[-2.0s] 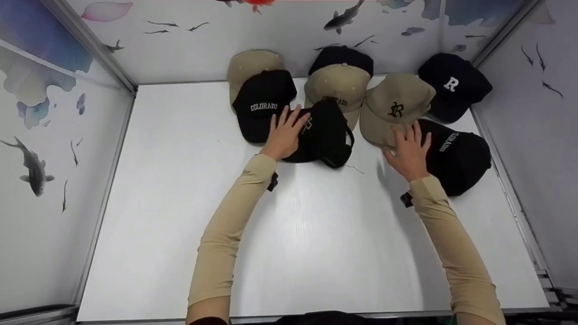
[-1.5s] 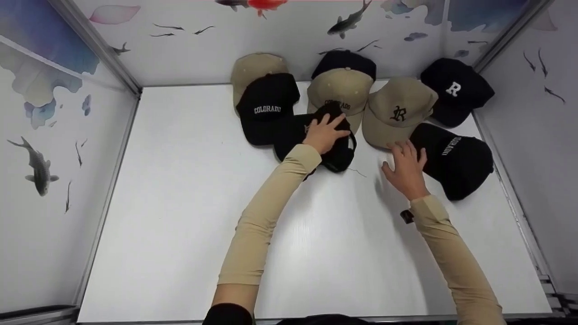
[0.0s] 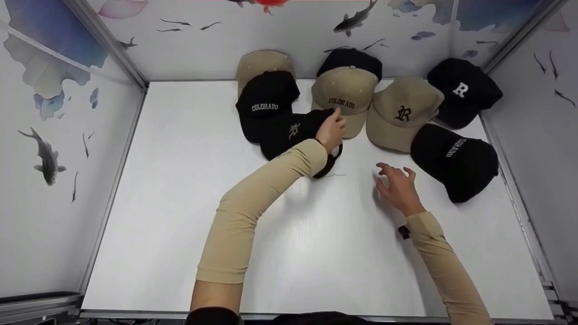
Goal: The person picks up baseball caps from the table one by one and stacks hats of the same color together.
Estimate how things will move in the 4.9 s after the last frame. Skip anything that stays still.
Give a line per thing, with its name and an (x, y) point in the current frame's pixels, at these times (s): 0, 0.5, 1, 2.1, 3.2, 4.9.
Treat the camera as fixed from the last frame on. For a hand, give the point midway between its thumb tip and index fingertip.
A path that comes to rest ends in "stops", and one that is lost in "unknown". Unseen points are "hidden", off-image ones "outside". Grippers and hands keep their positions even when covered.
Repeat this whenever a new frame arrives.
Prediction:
black cap with gold gothic R: (298, 135) (296, 136) (280, 127) (240, 155) (228, 165) (220, 163)
left hand: (332, 137) (307, 114) (292, 113) (243, 128) (226, 130) (261, 157)
right hand: (381, 174) (376, 178) (374, 180) (375, 182) (451, 170) unknown

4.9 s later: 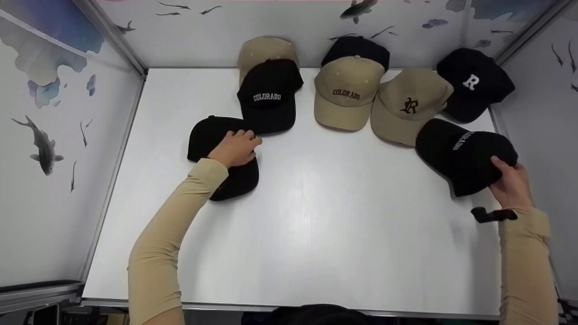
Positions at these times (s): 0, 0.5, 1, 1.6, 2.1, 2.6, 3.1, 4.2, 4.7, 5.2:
black COLORADO cap: hidden (476, 155) (454, 145) (385, 147) (344, 150) (301, 155) (256, 180) (221, 175) stops
left hand: (263, 149) (262, 151) (260, 152) (234, 149) (197, 156) (185, 166) (181, 172) (187, 179) (208, 187) (212, 192)

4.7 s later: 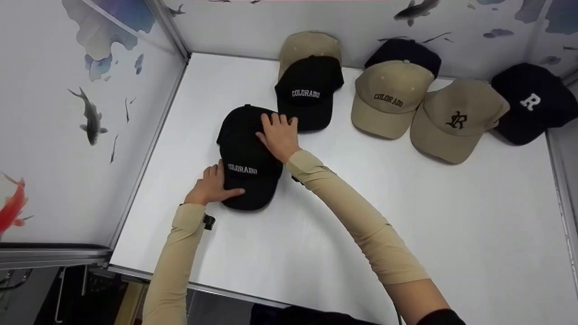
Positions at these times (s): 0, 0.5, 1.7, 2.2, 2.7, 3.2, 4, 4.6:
black cap with gold gothic R: (242, 116) (242, 116) (247, 119) (238, 106) (232, 99) (233, 96) (238, 89) (238, 89)
black COLORADO cap: (249, 163) (251, 166) (253, 165) (242, 148) (234, 145) (236, 141) (247, 131) (247, 131)
left hand: (237, 176) (239, 182) (275, 194) (254, 176) (242, 175) (241, 172) (265, 155) (303, 124)
right hand: (265, 126) (296, 131) (339, 164) (342, 170) (344, 172) (354, 173) (376, 181) (415, 190)

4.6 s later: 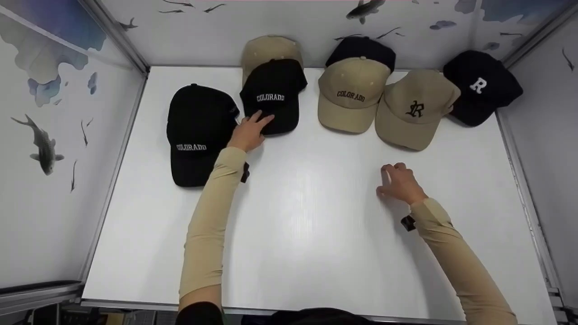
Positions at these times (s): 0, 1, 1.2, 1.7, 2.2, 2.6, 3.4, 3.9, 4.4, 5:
black COLORADO cap: (273, 96) (280, 119) (280, 117) (282, 117) (283, 127) (285, 131) (283, 120) (281, 126) (265, 154) (224, 177)
beige cap with black gothic R: (415, 108) (415, 108) (415, 108) (415, 108) (415, 108) (415, 108) (415, 108) (413, 109) (411, 114) (411, 128)
left hand: (271, 128) (273, 124) (266, 108) (272, 87) (278, 94) (286, 97) (289, 107) (283, 115) (269, 140) (230, 160)
right hand: (385, 180) (393, 177) (401, 172) (413, 163) (435, 160) (435, 158) (438, 123) (438, 92) (431, 89) (434, 103)

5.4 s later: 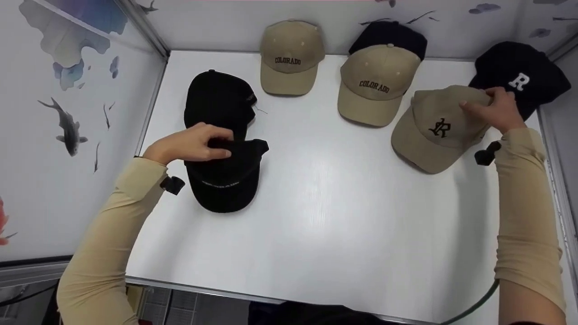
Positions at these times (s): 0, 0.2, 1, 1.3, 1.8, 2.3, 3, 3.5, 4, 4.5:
black COLORADO cap: (224, 174) (217, 168) (212, 144) stops
beige cap with black gothic R: (439, 127) (439, 127) (431, 132) (427, 132) (422, 124) (406, 127) (353, 120) (315, 124) (302, 115) (300, 120)
left hand: (233, 154) (228, 145) (220, 115) (221, 108) (231, 117) (231, 121) (229, 126) (253, 141) (263, 146) (269, 152)
right hand: (477, 99) (477, 99) (459, 106) (457, 103) (445, 100) (421, 104) (365, 103) (315, 94) (305, 80) (371, 81)

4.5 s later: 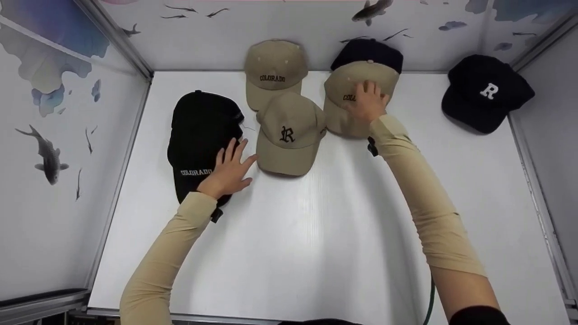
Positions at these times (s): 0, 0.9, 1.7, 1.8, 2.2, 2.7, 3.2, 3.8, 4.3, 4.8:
beige COLORADO cap: (357, 97) (359, 114) (374, 109) (381, 106) (360, 116) (294, 140) (281, 146) (283, 147) (284, 146) (287, 143)
left hand: (259, 169) (261, 174) (262, 179) (262, 180) (261, 180) (256, 182) (256, 184) (279, 185) (294, 184) (299, 165)
right hand: (354, 95) (386, 98) (394, 90) (392, 89) (366, 88) (309, 108) (328, 120) (345, 130) (348, 131) (361, 139)

